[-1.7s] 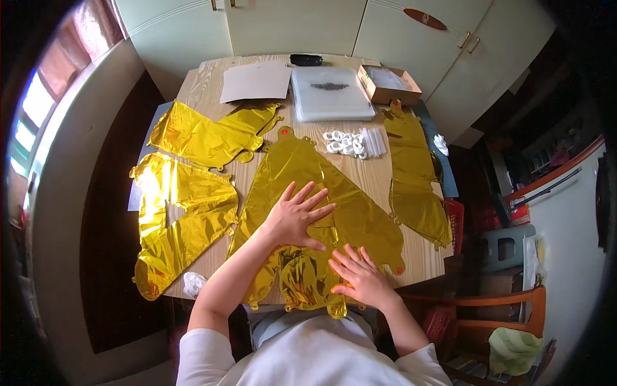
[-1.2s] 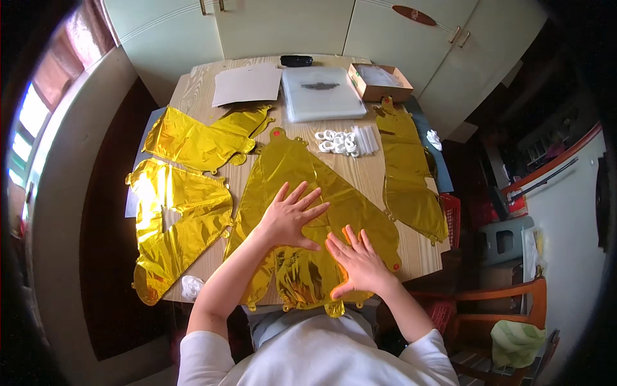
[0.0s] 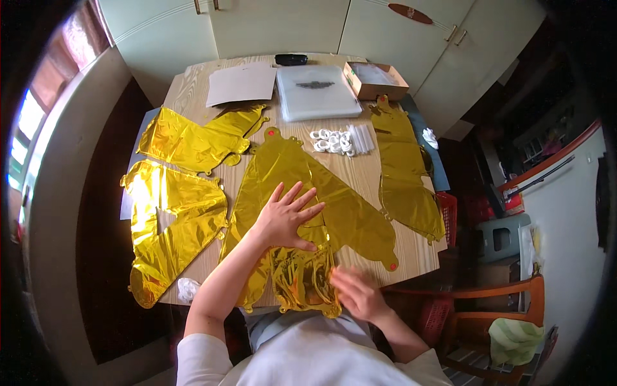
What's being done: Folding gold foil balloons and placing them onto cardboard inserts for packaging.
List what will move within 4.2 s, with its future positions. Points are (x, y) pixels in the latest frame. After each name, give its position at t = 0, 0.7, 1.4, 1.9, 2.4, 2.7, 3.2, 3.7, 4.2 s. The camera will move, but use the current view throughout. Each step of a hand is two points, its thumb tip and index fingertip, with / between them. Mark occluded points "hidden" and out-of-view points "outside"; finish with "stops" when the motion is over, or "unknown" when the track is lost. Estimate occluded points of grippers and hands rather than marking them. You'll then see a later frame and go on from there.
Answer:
right hand: (334, 301)/(331, 280) (331, 297)/(325, 246) (331, 296)/(324, 252) (339, 298)/(332, 293) (337, 248)/(333, 221) (338, 256)/(333, 230) (366, 245)/(383, 221) (383, 244)/(394, 236) (311, 276)/(319, 270)

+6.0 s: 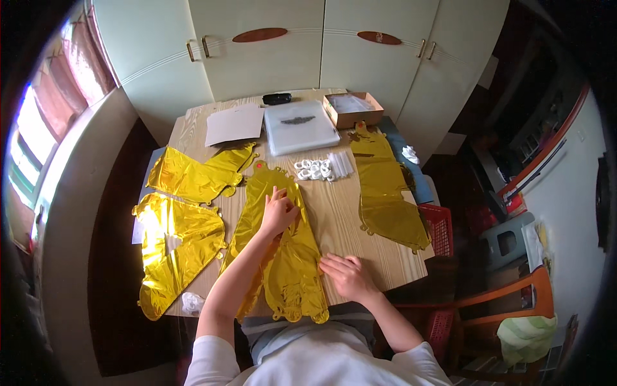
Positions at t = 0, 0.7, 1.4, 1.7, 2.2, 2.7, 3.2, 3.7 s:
left hand: (298, 209)/(291, 209) (295, 210)/(288, 209) (313, 267)/(320, 246) (312, 265)/(318, 245) (305, 225)/(303, 205) (307, 237)/(297, 191) (307, 239)/(299, 188) (309, 222)/(296, 180)

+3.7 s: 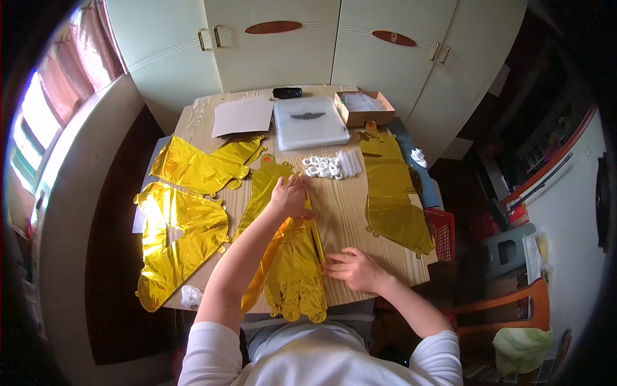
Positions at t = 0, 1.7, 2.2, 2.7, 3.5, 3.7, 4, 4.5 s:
right hand: (339, 273)/(328, 272) (345, 271)/(327, 271) (345, 271)/(327, 272) (343, 262)/(328, 264) (312, 231)/(312, 213) (310, 233)/(313, 212) (309, 236)/(312, 215) (313, 273)/(309, 244)

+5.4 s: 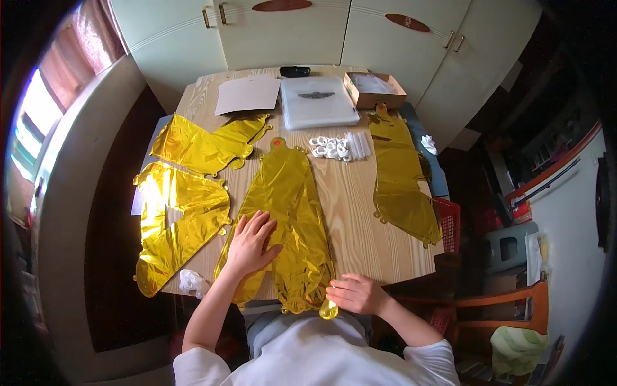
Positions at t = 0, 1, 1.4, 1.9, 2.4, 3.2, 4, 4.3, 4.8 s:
left hand: (280, 246)/(273, 220) (280, 248)/(274, 219) (290, 250)/(287, 222) (311, 208)/(317, 189) (318, 203)/(313, 171) (221, 294)/(215, 301) (305, 297)/(301, 292) (310, 295)/(308, 288) (280, 243)/(272, 214)
right hand: (337, 302)/(329, 294) (307, 245)/(311, 204) (308, 250)/(312, 203) (309, 252)/(312, 204) (313, 260)/(313, 216) (317, 264)/(314, 222) (320, 260)/(315, 223) (303, 246)/(302, 214) (305, 240)/(296, 226)

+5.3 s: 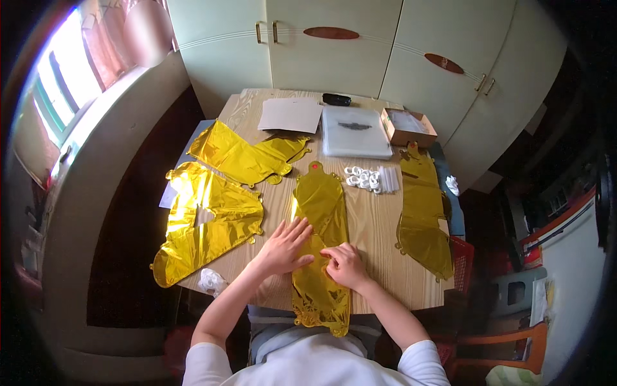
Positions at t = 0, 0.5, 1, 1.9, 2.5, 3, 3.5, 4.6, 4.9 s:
left hand: (313, 258)/(309, 224) (307, 262)/(308, 226) (301, 277)/(309, 228) (299, 276)/(308, 227) (303, 250)/(298, 207) (304, 238)/(294, 193) (305, 242)/(296, 204) (300, 237)/(297, 193) (301, 235)/(295, 198)
right hand: (330, 261)/(323, 251) (332, 261)/(323, 254) (331, 263)/(322, 255) (310, 293)/(296, 285) (306, 295)/(293, 282) (307, 293)/(295, 276) (319, 280)/(313, 265) (316, 290)/(313, 269) (315, 290)/(312, 268)

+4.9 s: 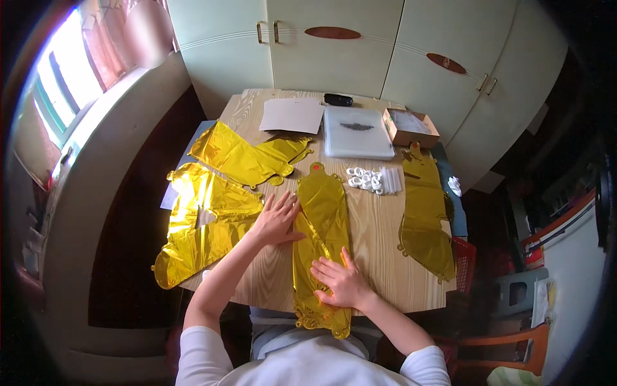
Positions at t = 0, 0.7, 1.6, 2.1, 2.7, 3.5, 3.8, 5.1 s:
white cardboard insert: (292, 115) (292, 115) (292, 115) (292, 115) (292, 115) (296, 108) (320, 147) (323, 234)
left hand: (303, 237)/(297, 199) (300, 250)/(299, 202) (299, 243)/(300, 193) (296, 250)/(296, 225) (300, 207)/(299, 184) (298, 123)/(296, 123) (308, 170)/(320, 156) (316, 260)/(329, 246)
right hand: (317, 292)/(314, 270) (318, 293)/(315, 271) (305, 299)/(294, 288) (305, 299)/(292, 288) (305, 300)/(292, 288) (302, 305)/(288, 289) (304, 302)/(289, 285) (338, 337)/(333, 310)

